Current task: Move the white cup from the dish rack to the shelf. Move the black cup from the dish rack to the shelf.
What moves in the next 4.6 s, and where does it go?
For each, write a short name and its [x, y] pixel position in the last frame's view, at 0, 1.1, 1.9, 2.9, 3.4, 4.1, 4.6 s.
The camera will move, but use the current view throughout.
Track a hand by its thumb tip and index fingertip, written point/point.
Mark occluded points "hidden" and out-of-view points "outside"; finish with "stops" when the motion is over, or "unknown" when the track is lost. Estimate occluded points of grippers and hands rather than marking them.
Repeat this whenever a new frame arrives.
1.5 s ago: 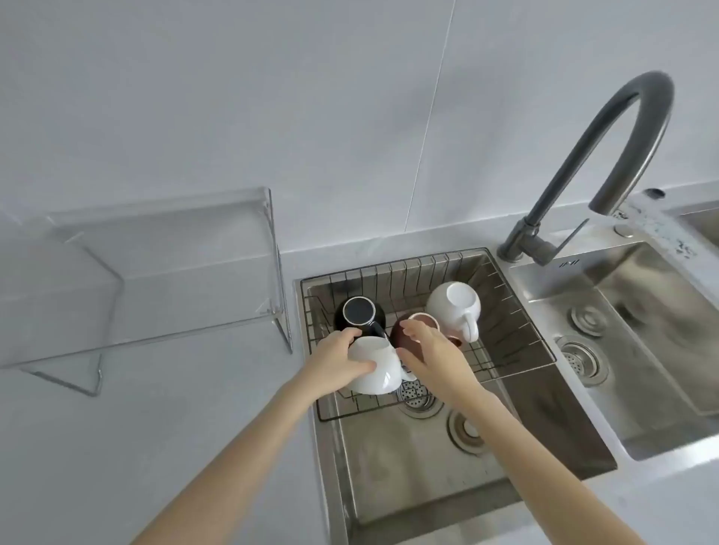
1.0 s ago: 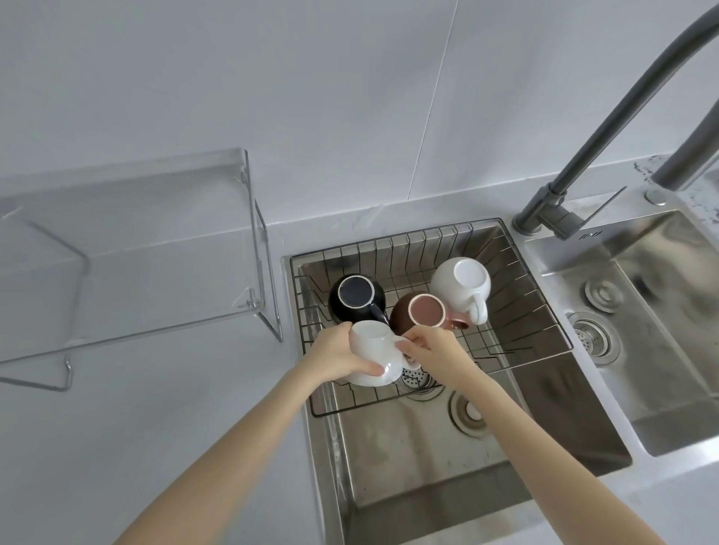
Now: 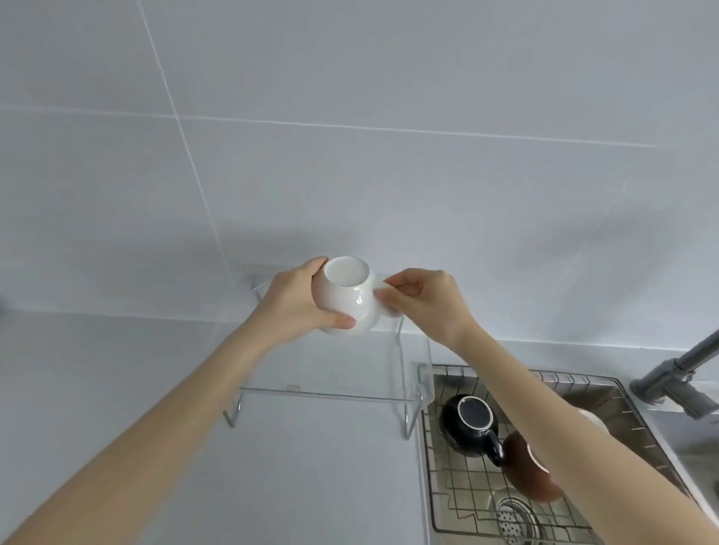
white cup: [348, 294] [269, 290] stops
black cup: [469, 425] [469, 425] [469, 425] [480, 413] [467, 337] [259, 340] [255, 343]
left hand: [358, 323]/[342, 269] [268, 311]/[276, 269] [508, 403]/[501, 353] [487, 445]/[468, 382] [484, 377]/[460, 307] [278, 352]/[250, 327] [274, 353]/[235, 321]
right hand: [380, 292]/[380, 292] [284, 287]/[290, 289] [512, 377]/[504, 366] [499, 431]/[499, 424] [496, 363]/[494, 347] [290, 332]/[281, 330] [283, 333]/[275, 326]

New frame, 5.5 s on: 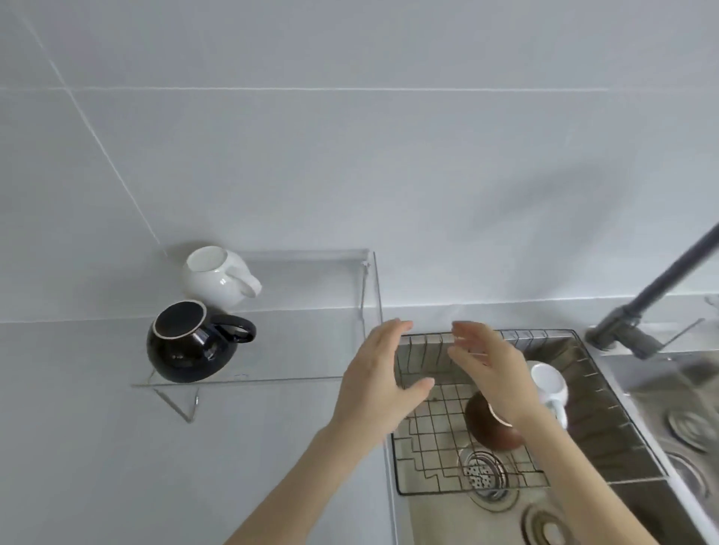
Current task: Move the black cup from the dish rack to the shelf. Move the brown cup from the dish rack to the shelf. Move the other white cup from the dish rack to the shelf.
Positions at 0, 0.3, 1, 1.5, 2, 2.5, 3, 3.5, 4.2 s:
brown cup: [492, 424] [492, 424] [502, 417] [478, 329] [344, 274] [325, 277] stops
left hand: [435, 377]/[416, 320] [509, 435]/[487, 378] [517, 448]/[495, 392] [493, 367]/[459, 299] [345, 298]/[335, 254] [324, 294]/[320, 257] [327, 296]/[314, 253] [497, 340]/[485, 291] [552, 411]/[533, 363]
right hand: [451, 351]/[449, 326] [536, 411]/[532, 395] [540, 428]/[532, 421] [526, 343]/[515, 329] [382, 279]/[373, 262] [357, 276]/[349, 266] [362, 271]/[357, 255] [537, 333]/[534, 322] [557, 410]/[561, 412]

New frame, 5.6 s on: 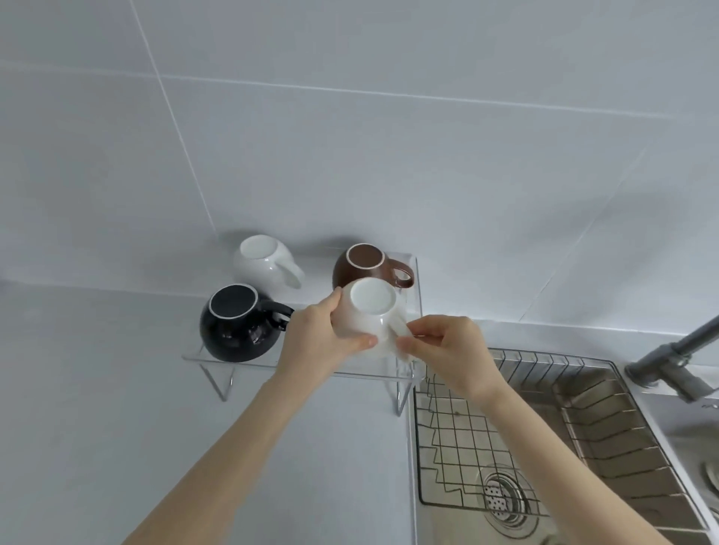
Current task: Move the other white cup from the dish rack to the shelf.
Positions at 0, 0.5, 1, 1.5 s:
white cup: [370, 316] [360, 328] stops
left hand: [385, 342]/[352, 296] [376, 352]/[346, 320] [367, 359]/[329, 319] [359, 352]/[330, 325]
right hand: [400, 342]/[397, 340] [389, 351]/[386, 348] [401, 341]/[390, 326] [405, 319]/[390, 310]

